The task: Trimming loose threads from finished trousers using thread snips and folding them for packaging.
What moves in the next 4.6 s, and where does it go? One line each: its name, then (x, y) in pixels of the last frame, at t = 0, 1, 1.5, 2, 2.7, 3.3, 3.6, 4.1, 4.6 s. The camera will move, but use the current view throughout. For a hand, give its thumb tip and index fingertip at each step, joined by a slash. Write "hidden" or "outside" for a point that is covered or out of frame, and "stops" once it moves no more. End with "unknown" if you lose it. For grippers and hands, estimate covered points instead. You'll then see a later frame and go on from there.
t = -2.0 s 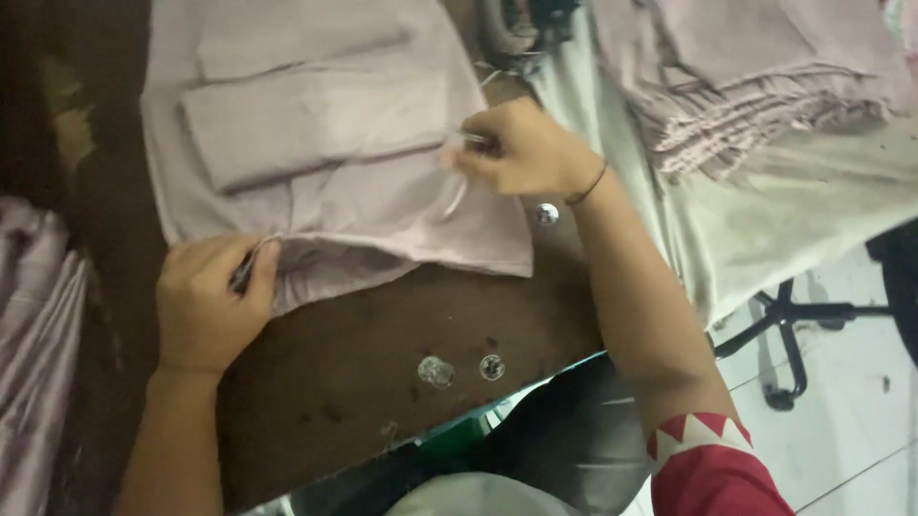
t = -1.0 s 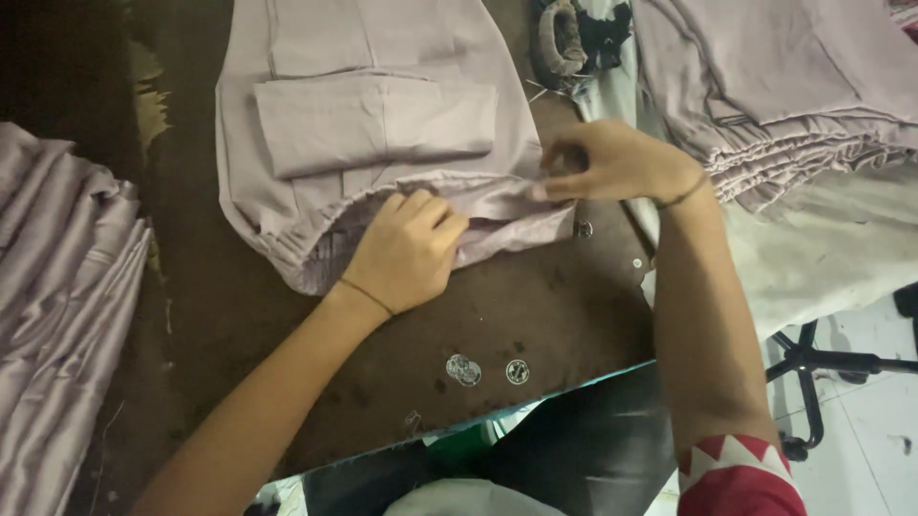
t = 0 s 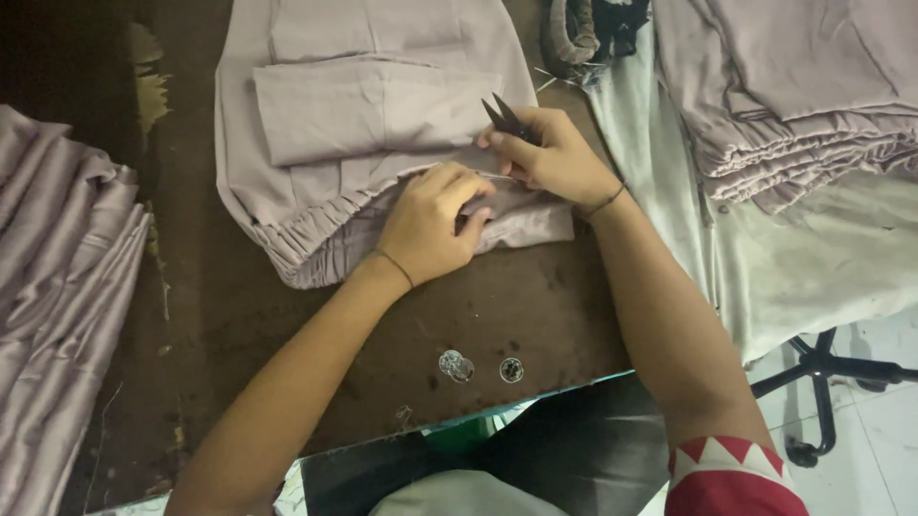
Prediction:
pale pink trousers: (380, 107) (382, 111) (371, 106) (368, 101) stops
black thread snips: (509, 122) (511, 126) (512, 173) (513, 215) (492, 213) stops
left hand: (488, 215)/(490, 195) (474, 217)/(471, 201) stops
right hand: (488, 134)/(489, 148) (489, 138)/(485, 148) (504, 178)/(497, 171) (494, 225)/(524, 210) (493, 220)/(510, 215) stops

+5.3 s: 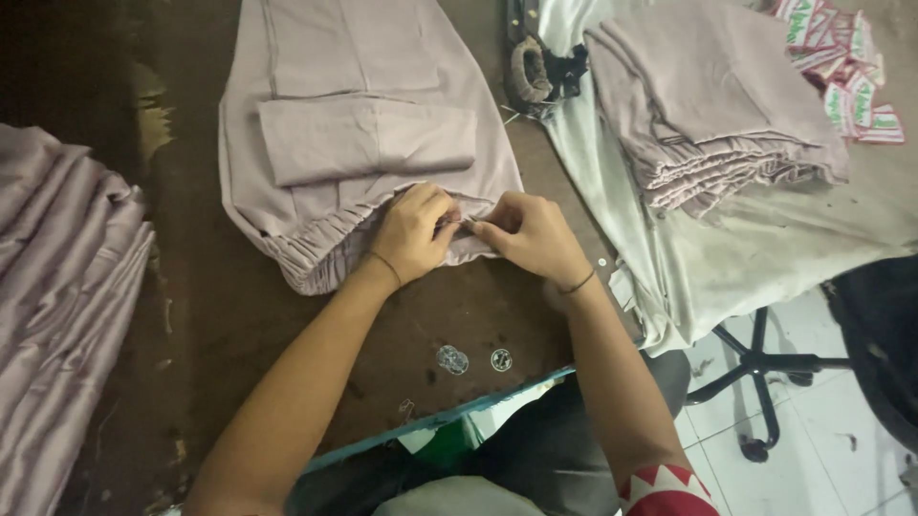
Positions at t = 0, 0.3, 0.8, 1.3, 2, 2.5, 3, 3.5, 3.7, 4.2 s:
pale pink trousers: (366, 126) (369, 124) (372, 121) (360, 123) (358, 142) stops
black thread snips: (480, 224) (487, 222) (520, 202) (505, 207) (436, 214) (419, 205) (416, 208) (384, 228) stops
left hand: (456, 226)/(452, 218) (456, 224)/(451, 217) (458, 217)/(456, 212) (382, 205)/(381, 217) (362, 241)/(357, 235) (360, 243)/(356, 228) (359, 232)/(352, 227) (329, 207)/(332, 216) stops
right hand: (475, 231)/(488, 222) (478, 227)/(488, 223) (501, 200)/(501, 193) (487, 206)/(500, 194) (403, 214)/(406, 202) (392, 206)/(388, 203) (391, 211)/(388, 207) (372, 237)/(376, 226) stops

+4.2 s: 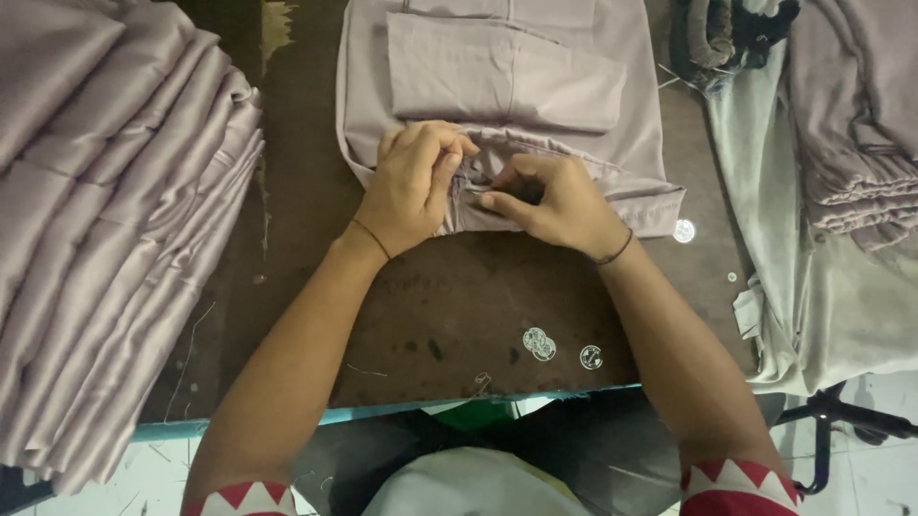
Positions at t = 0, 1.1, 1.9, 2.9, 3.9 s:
pale pink trousers: (502, 80) (510, 78) (514, 80) (520, 85) (521, 85)
black thread snips: (502, 188) (535, 174) (520, 199) (751, 155) (690, 271)
left hand: (459, 154)/(458, 162) (155, 440)/(149, 480) (368, 157)/(372, 160) (403, 226)/(382, 177) (362, 262)/(390, 214)
right hand: (488, 199)/(491, 189) (512, 177)/(512, 182) (498, 203)/(495, 184) (704, 143)/(704, 142) (674, 286)/(670, 238)

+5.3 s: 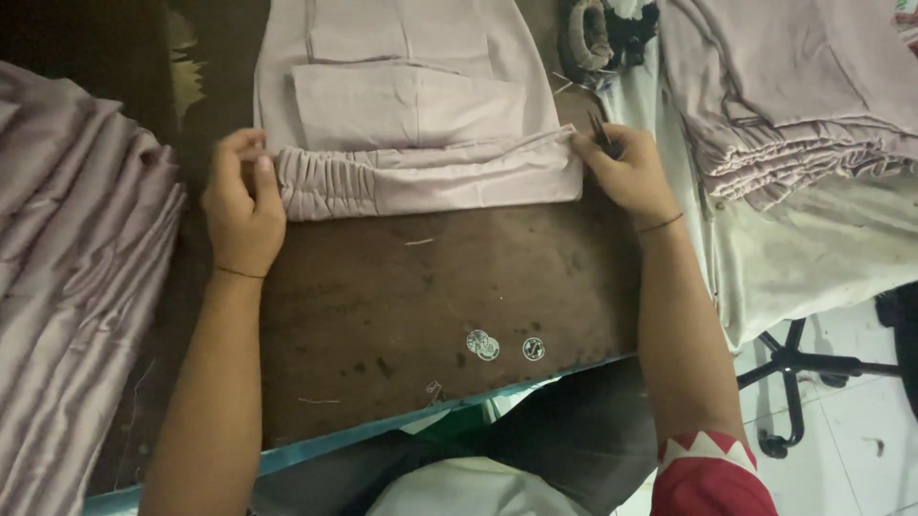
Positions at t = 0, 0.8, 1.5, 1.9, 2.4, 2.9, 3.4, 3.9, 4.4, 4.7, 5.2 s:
pale pink trousers: (409, 97) (419, 103) (415, 99) (409, 95) (406, 96) (409, 95) (409, 94) (412, 77) (402, 73) (407, 106) (407, 115)
black thread snips: (602, 136) (535, 166) (518, 198) (509, 199) (506, 199) (509, 198) (512, 173) (582, 136) (582, 148) (614, 239) (571, 82)
left hand: (259, 157)/(259, 134) (474, 196)/(474, 188) (466, 178)/(469, 179) (460, 177)/(473, 168) (462, 178)/(473, 164) (459, 180)/(472, 166) (460, 178)/(472, 167) (475, 195)/(470, 198) (316, 205)/(281, 142) (308, 301)/(296, 278) (308, 174)/(301, 147)
right hand: (577, 136)/(586, 155) (529, 162)/(516, 167) (500, 204)/(507, 188) (494, 204)/(505, 185) (494, 206)/(507, 187) (492, 201)/(503, 184) (508, 180)/(513, 176) (557, 144)/(574, 112) (562, 163)/(564, 139) (598, 262)/(593, 253) (533, 111)/(552, 105)

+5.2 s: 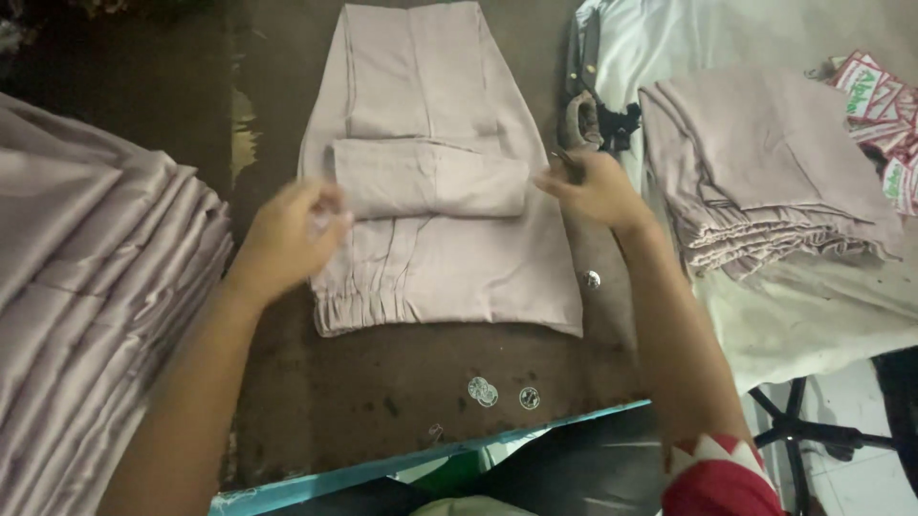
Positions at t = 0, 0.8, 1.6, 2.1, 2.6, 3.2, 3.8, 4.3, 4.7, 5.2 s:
pale pink trousers: (430, 186) (430, 176) (446, 239) (429, 238) (439, 204) (438, 274) (445, 278) (448, 282) stops
black thread snips: (568, 165) (575, 267) (627, 321) (483, 41) (543, 3) (560, 349) (519, 188) (516, 194) (518, 195) (493, 214)
left hand: (344, 231)/(341, 209) (325, 326)/(332, 290) (327, 428)/(343, 381) (340, 69)/(321, 21) (339, 5)/outside (368, 382)/(368, 347) (418, 293)/(407, 275) (410, 301)/(406, 291) (426, 298)/(416, 290) (405, 303)/(408, 302)
right hand: (536, 186)/(552, 182) (553, 289)/(547, 263) (604, 340)/(614, 341) (470, 53)/(483, 50) (515, 17)/(540, 30) (532, 346)/(553, 357) (503, 193)/(520, 193) (505, 200)/(524, 195) (503, 188)/(524, 192) (475, 226)/(492, 202)

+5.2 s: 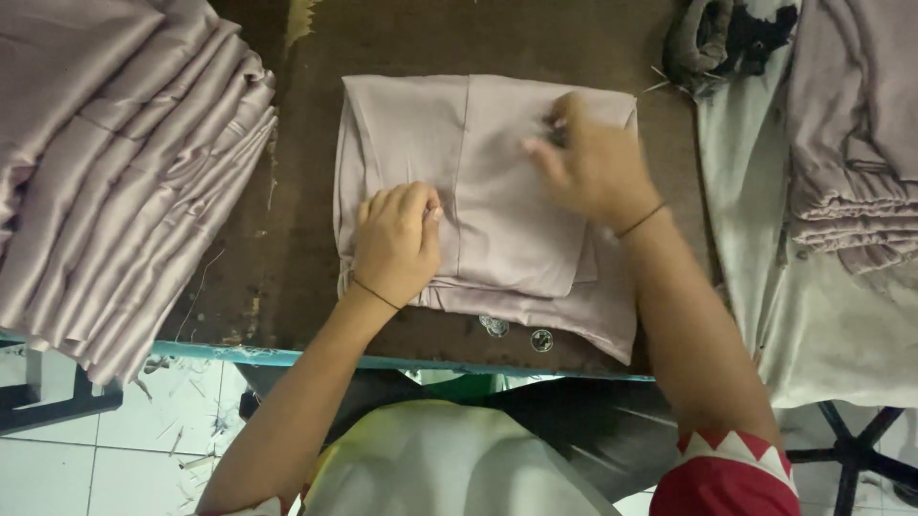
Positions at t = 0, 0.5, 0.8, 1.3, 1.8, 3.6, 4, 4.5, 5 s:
pale pink trousers: (485, 204) (482, 208) (480, 209) (488, 203) (495, 192) (418, 179) (422, 171) (378, 262) (417, 267)
black thread snips: (552, 133) (460, 194) (460, 195) (637, 95) (629, 96) hidden (583, 121) (596, 326) (569, 302)
left hand: (431, 215)/(434, 215) (438, 219)/(433, 218) (437, 221)/(432, 220) (240, 385)/(277, 385) outside (268, 293)/(281, 297) (344, 303)/(337, 267) (254, 243)/(207, 211) (344, 214)/(327, 202)
right hand: (526, 143)/(555, 118) (462, 207)/(476, 190) (464, 201)/(473, 195) (599, 95)/(634, 68) (610, 95)/(636, 85) (688, 419)/(697, 487) (551, 136)/(566, 157) (550, 323)/(566, 346) (530, 309)/(559, 316)

